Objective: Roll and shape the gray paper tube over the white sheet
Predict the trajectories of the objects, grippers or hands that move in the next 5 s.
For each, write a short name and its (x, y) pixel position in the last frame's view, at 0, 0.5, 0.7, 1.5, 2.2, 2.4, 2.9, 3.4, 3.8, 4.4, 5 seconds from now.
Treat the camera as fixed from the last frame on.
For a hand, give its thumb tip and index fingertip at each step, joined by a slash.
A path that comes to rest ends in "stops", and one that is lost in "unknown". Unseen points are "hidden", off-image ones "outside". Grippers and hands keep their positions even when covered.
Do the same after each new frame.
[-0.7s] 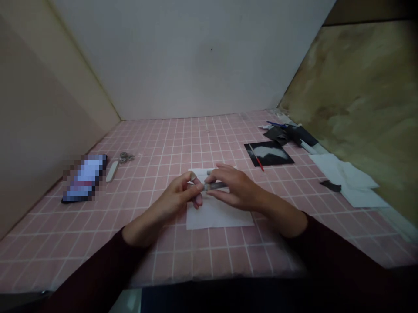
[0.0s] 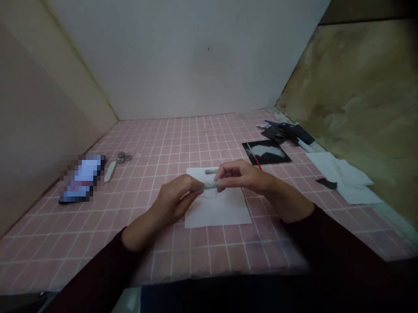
gray rolled paper tube: (208, 185) (206, 178) (208, 179) (206, 176) (208, 179) (206, 177) (202, 171) (201, 171) (199, 171) (205, 173) (202, 173)
left hand: (199, 193)/(203, 192) (195, 187)/(196, 183) (198, 190)/(196, 187) (196, 177)/(188, 183) (200, 184)/(193, 186) (197, 188)/(194, 185) (189, 178)/(184, 177) (190, 173)/(184, 174) (190, 173)/(182, 176) (192, 174)/(186, 178) (194, 175)/(188, 176)
right hand: (217, 187)/(217, 186) (222, 179)/(221, 176) (219, 184)/(218, 180) (214, 180)/(213, 177) (216, 183)/(216, 180) (219, 181)/(219, 179) (233, 162)/(232, 163) (229, 170)/(226, 162) (222, 172)/(222, 165) (217, 178)/(216, 169) (218, 175)/(216, 169)

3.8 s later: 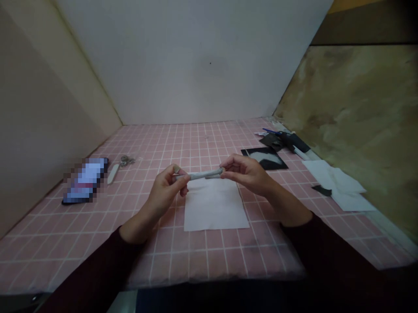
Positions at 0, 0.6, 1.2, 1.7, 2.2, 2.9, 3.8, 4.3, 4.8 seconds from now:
gray rolled paper tube: (199, 175) (205, 177) (202, 177) (206, 188) (211, 190) (207, 188) (211, 183) (208, 178) (207, 188)
left hand: (191, 176)/(184, 179) (193, 177)/(187, 181) (195, 178)/(189, 179) (203, 186)/(198, 191) (203, 195)/(204, 195) (199, 184)/(193, 189) (197, 187)/(195, 185) (196, 186)/(193, 184) (201, 185)/(194, 189)
right hand: (221, 176)/(222, 169) (217, 181)/(215, 173) (217, 179)/(216, 173) (209, 193)/(208, 189) (212, 195)/(212, 190) (214, 190)/(213, 186) (220, 183)/(220, 179) (222, 177)/(223, 173) (215, 189)/(213, 186)

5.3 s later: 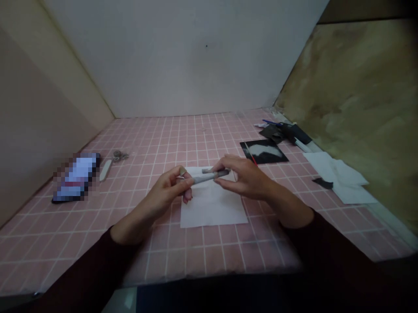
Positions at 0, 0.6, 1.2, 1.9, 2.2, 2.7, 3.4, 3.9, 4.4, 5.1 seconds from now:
gray rolled paper tube: (205, 177) (207, 176) (207, 177) (199, 169) (199, 175) (196, 170) (204, 182) (209, 182) (203, 176) (201, 179)
left hand: (197, 180)/(191, 184) (196, 186)/(194, 184) (190, 186)/(190, 181) (188, 173)/(183, 180) (190, 173)/(184, 181) (184, 169)/(179, 177) (197, 181)/(193, 185) (196, 188)/(196, 188) (192, 184)/(191, 184) (189, 175)/(180, 182)
right hand: (213, 183)/(212, 178) (215, 181)/(215, 178) (218, 178)/(216, 174) (220, 172)/(217, 168) (222, 168)/(219, 161) (222, 170)/(216, 163) (208, 186)/(208, 180) (214, 187)/(212, 182) (214, 181)/(214, 175) (215, 181)/(214, 177)

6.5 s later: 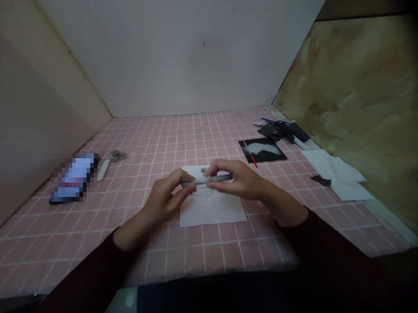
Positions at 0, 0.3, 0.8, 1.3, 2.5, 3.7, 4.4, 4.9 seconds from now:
gray rolled paper tube: (206, 181) (205, 181) (202, 174) (206, 183) (201, 180) (198, 172) (202, 176) (203, 177)
left hand: (192, 187)/(190, 185) (191, 180)/(186, 182) (191, 176)/(184, 183) (193, 185)/(191, 184) (192, 177)/(185, 184) (185, 182)/(183, 177) (190, 175)/(184, 182) (195, 181)/(189, 183)
right hand: (212, 184)/(211, 178) (212, 184)/(211, 176) (208, 181)/(207, 175) (211, 183)/(210, 181) (206, 182)/(206, 180) (217, 171)/(219, 167) (208, 181)/(207, 176) (208, 183)/(208, 180)

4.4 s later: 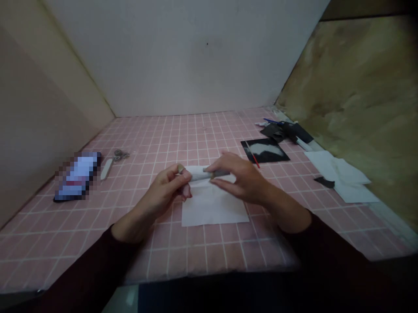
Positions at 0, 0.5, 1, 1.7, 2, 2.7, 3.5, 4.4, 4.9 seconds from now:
gray rolled paper tube: (205, 176) (206, 177) (204, 178) (201, 175) (192, 171) (203, 178) (204, 177) (198, 183) (208, 175)
left hand: (193, 174)/(187, 181) (198, 181)/(192, 182) (192, 183)/(189, 179) (192, 180)/(188, 175) (193, 178)/(188, 162) (191, 184)/(187, 162) (195, 186)/(192, 179) (195, 188)/(193, 184) (195, 185)/(193, 178)
right hand: (211, 181)/(209, 176) (211, 182)/(211, 179) (217, 177)/(218, 178) (216, 174)/(213, 172) (208, 181)/(210, 185) (211, 182)/(215, 182) (213, 177)/(219, 187) (214, 180)/(216, 183) (216, 170)/(219, 184)

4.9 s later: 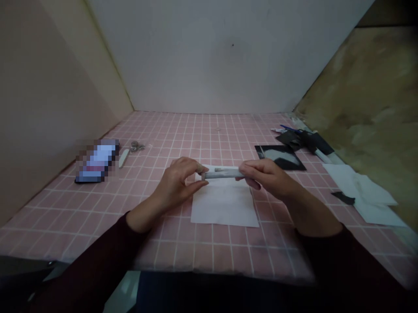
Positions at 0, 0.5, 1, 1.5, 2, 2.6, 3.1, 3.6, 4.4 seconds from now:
gray rolled paper tube: (224, 175) (215, 180) (217, 179) (228, 173) (219, 184) (226, 170) (224, 170) stops
left hand: (211, 183)/(209, 176) (211, 187)/(208, 182) (211, 189)/(209, 185) (209, 184)/(205, 182) (214, 187)/(213, 180) (206, 177)/(203, 171) (205, 176)/(206, 168) (205, 177)/(206, 167) (204, 175)/(203, 168)
right hand: (233, 171)/(234, 185) (229, 178)/(231, 184) (228, 182)/(225, 183) (235, 175)/(234, 177) (228, 174)/(229, 190) (240, 165)/(244, 183) (239, 169)/(239, 176) (237, 173)/(228, 169) (236, 177)/(228, 174)

